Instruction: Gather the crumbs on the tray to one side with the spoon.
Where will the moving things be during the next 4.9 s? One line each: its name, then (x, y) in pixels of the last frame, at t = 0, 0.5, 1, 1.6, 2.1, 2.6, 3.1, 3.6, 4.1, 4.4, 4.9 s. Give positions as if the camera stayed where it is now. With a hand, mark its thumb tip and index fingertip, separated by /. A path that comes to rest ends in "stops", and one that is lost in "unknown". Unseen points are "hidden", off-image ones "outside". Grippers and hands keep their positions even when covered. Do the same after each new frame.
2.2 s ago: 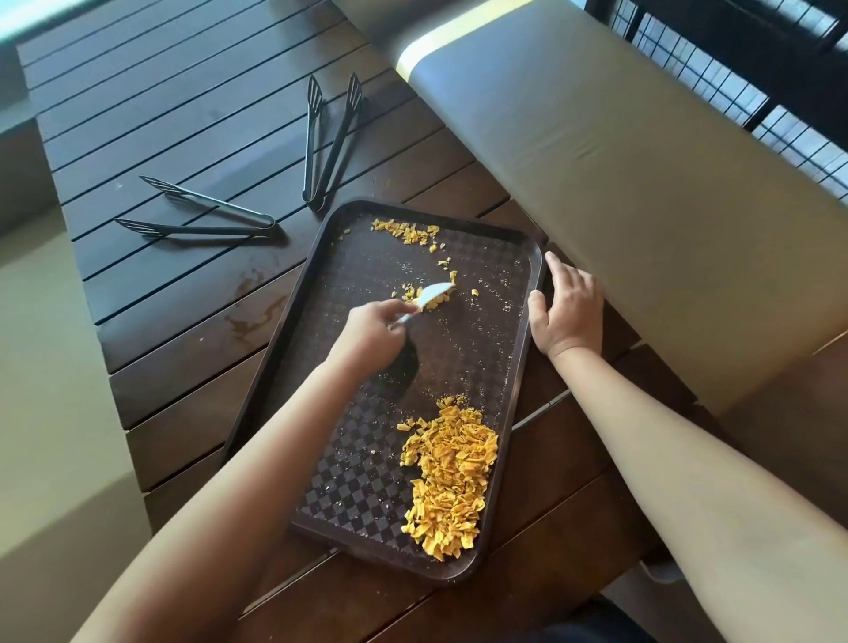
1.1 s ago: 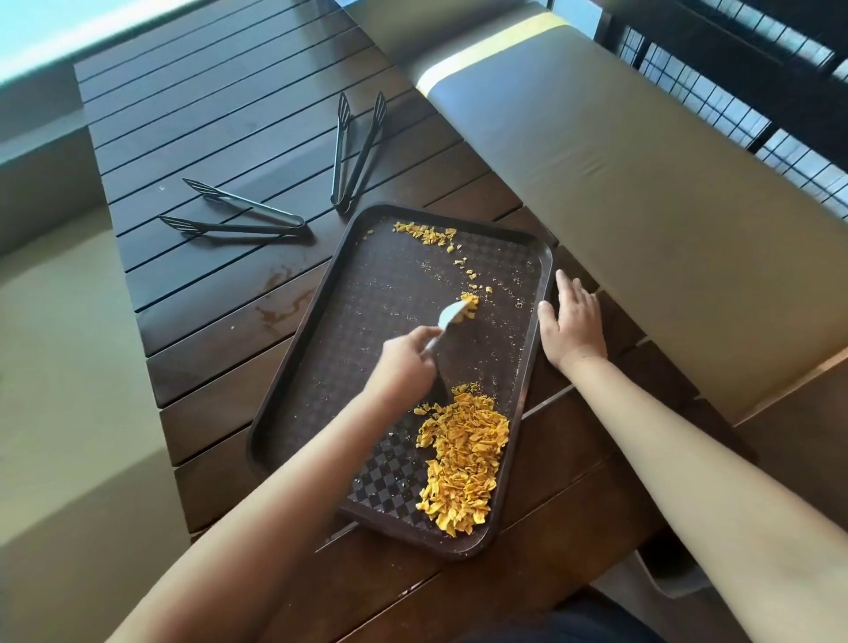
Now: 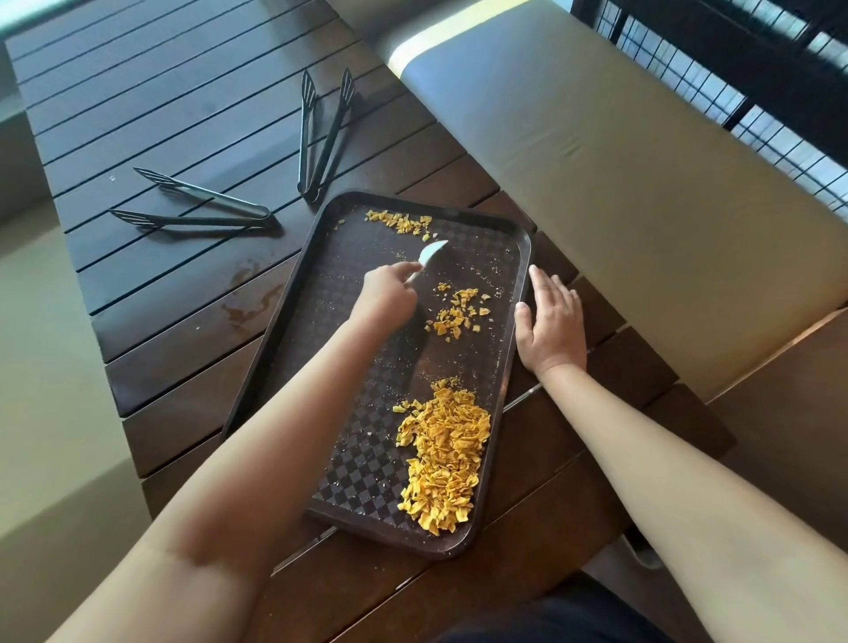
white plastic spoon: (424, 260) (417, 289) (457, 300) (456, 314) (409, 319) (420, 321) (439, 321) (468, 344) (452, 330) (454, 356) (439, 371)
left hand: (399, 284)/(416, 260) (393, 315)/(409, 297) (423, 322)/(451, 303) (422, 332)/(453, 317) (393, 344)/(406, 323) (400, 347)/(412, 325) (418, 346)/(435, 328) (435, 354)/(459, 344) (422, 346)/(446, 335) (425, 366)/(442, 358) (409, 378)/(424, 368)

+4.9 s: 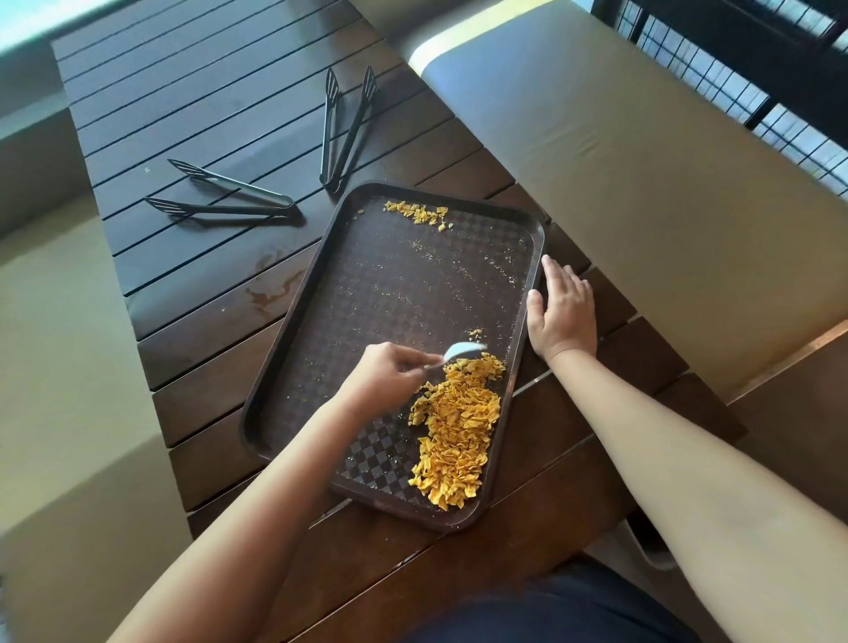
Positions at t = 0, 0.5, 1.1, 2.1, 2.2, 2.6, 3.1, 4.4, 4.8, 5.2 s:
white plastic spoon: (452, 354) (459, 360) (471, 355) (459, 354) (451, 324) (347, 240) (369, 220) (406, 230) (415, 221) (465, 242)
left hand: (422, 359)/(438, 351) (437, 367)/(450, 362) (446, 359)/(463, 355) (442, 354)/(451, 351) (419, 327)/(432, 319) (345, 271)/(342, 248) (369, 252)/(365, 227) (401, 262)/(405, 235) (405, 249)/(411, 224) (435, 258)/(452, 238)

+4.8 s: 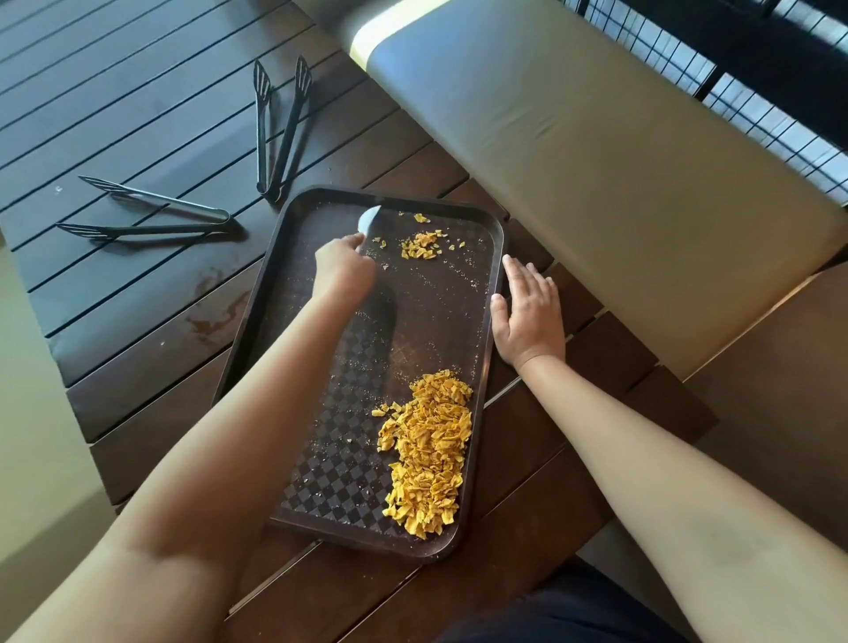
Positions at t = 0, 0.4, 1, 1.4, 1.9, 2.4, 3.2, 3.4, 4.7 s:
white plastic spoon: (364, 229) (421, 248) (446, 251) (367, 261) (385, 260) (421, 254) (437, 237) (436, 245) (396, 281)
left hand: (356, 261)/(361, 232) (390, 268)/(407, 244) (410, 277)/(432, 251) (366, 299)/(371, 267) (378, 298)/(380, 265) (409, 290)/(420, 261) (408, 260)/(425, 244) (417, 264)/(433, 249) (387, 311)/(391, 285)

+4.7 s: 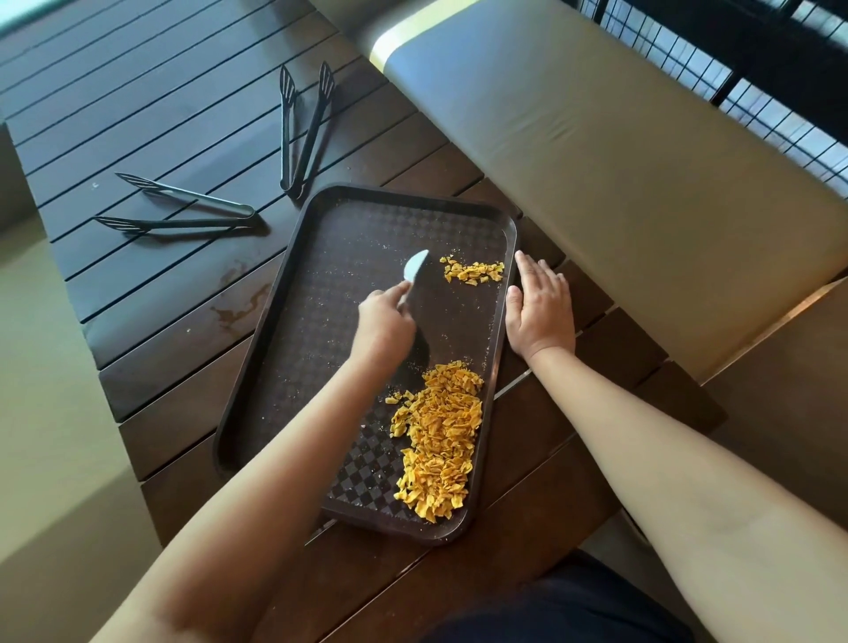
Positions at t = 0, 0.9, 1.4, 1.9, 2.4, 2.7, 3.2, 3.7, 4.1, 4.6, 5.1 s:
white plastic spoon: (411, 274) (439, 255) (474, 276) (448, 271) (462, 264) (460, 303) (453, 314) (459, 306) (464, 304) (449, 282) (451, 336)
left hand: (402, 303)/(406, 279) (427, 284)/(436, 263) (443, 289)/(467, 276) (422, 295)/(444, 280) (438, 274)/(454, 261) (435, 305)/(447, 302) (427, 330)/(440, 322) (437, 311)/(447, 304) (438, 310)/(456, 307) (429, 291)/(440, 281) (431, 325)/(442, 322)

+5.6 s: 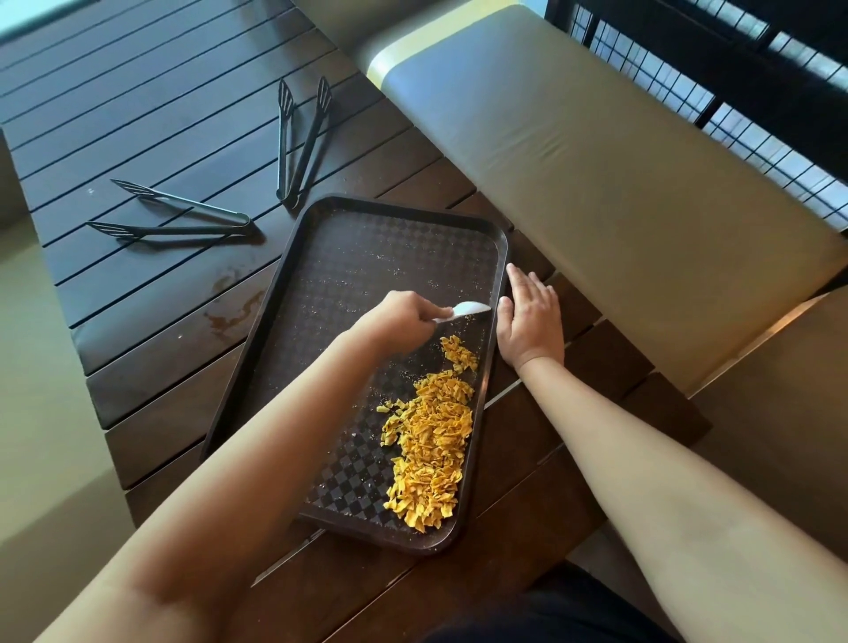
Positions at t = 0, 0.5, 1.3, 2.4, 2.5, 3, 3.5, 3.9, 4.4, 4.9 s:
white plastic spoon: (457, 312) (440, 350) (436, 308) (424, 353) (430, 362) (430, 436) (405, 356) (417, 357) (401, 403) (262, 413)
dark brown plastic tray: (363, 367) (363, 367) (363, 367) (363, 367) (363, 367) (363, 367) (363, 367) (363, 367) (363, 367) (375, 380)
pile of yellow crumbs: (428, 444) (429, 445) (429, 445) (426, 450) (428, 449) (428, 452) (427, 450) (426, 454) (427, 458) (423, 469)
left hand: (430, 317)/(450, 309) (416, 347)/(431, 342) (415, 319)/(430, 313) (400, 364)/(419, 352) (408, 376)/(426, 365) (400, 439)/(427, 427) (388, 374)/(402, 363) (400, 369)/(411, 360) (375, 420)/(393, 408) (277, 452)/(253, 439)
right hand: (506, 295)/(512, 265) (505, 297)/(512, 265) (505, 297)/(512, 265) (506, 297)/(514, 265) (506, 296)/(514, 264) (505, 297)/(513, 264) (506, 298)/(514, 264) (506, 297)/(514, 264) (501, 300)/(515, 266) (509, 321)/(515, 288)

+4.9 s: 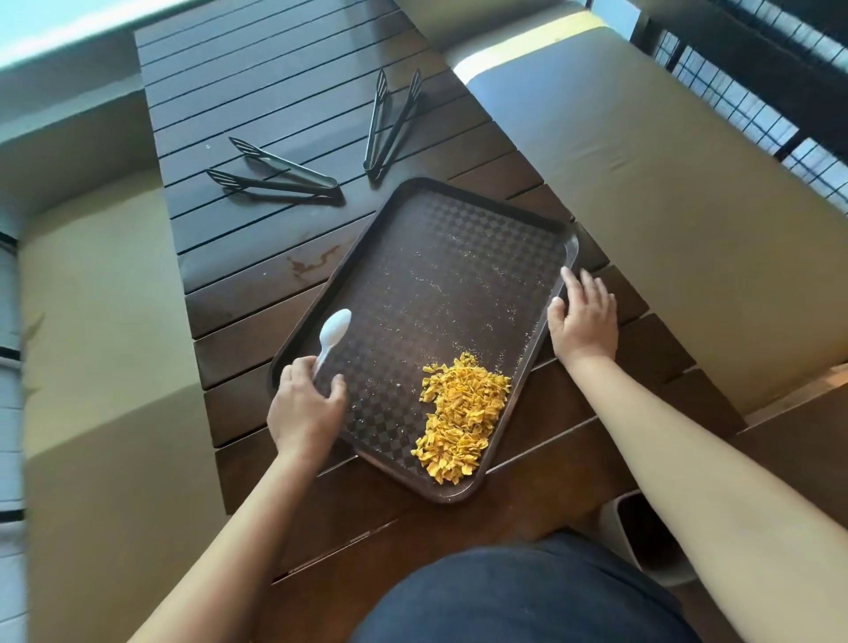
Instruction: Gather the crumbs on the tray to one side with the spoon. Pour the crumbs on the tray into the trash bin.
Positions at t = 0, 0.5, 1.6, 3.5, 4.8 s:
white plastic spoon: (329, 341) (290, 363) (291, 317) outside (823, 528)
dark brown plastic tray: (428, 333) (450, 332) (454, 341) outside outside
pile of yellow crumbs: (460, 416) (438, 421) (369, 409) outside outside
left hand: (337, 375)/(318, 363) (329, 404)/(291, 383) (294, 349)/(298, 332) outside (805, 586)/(789, 566)
right hand: (559, 299)/(568, 273) (576, 340)/(598, 327) (608, 327)/(625, 316) outside outside

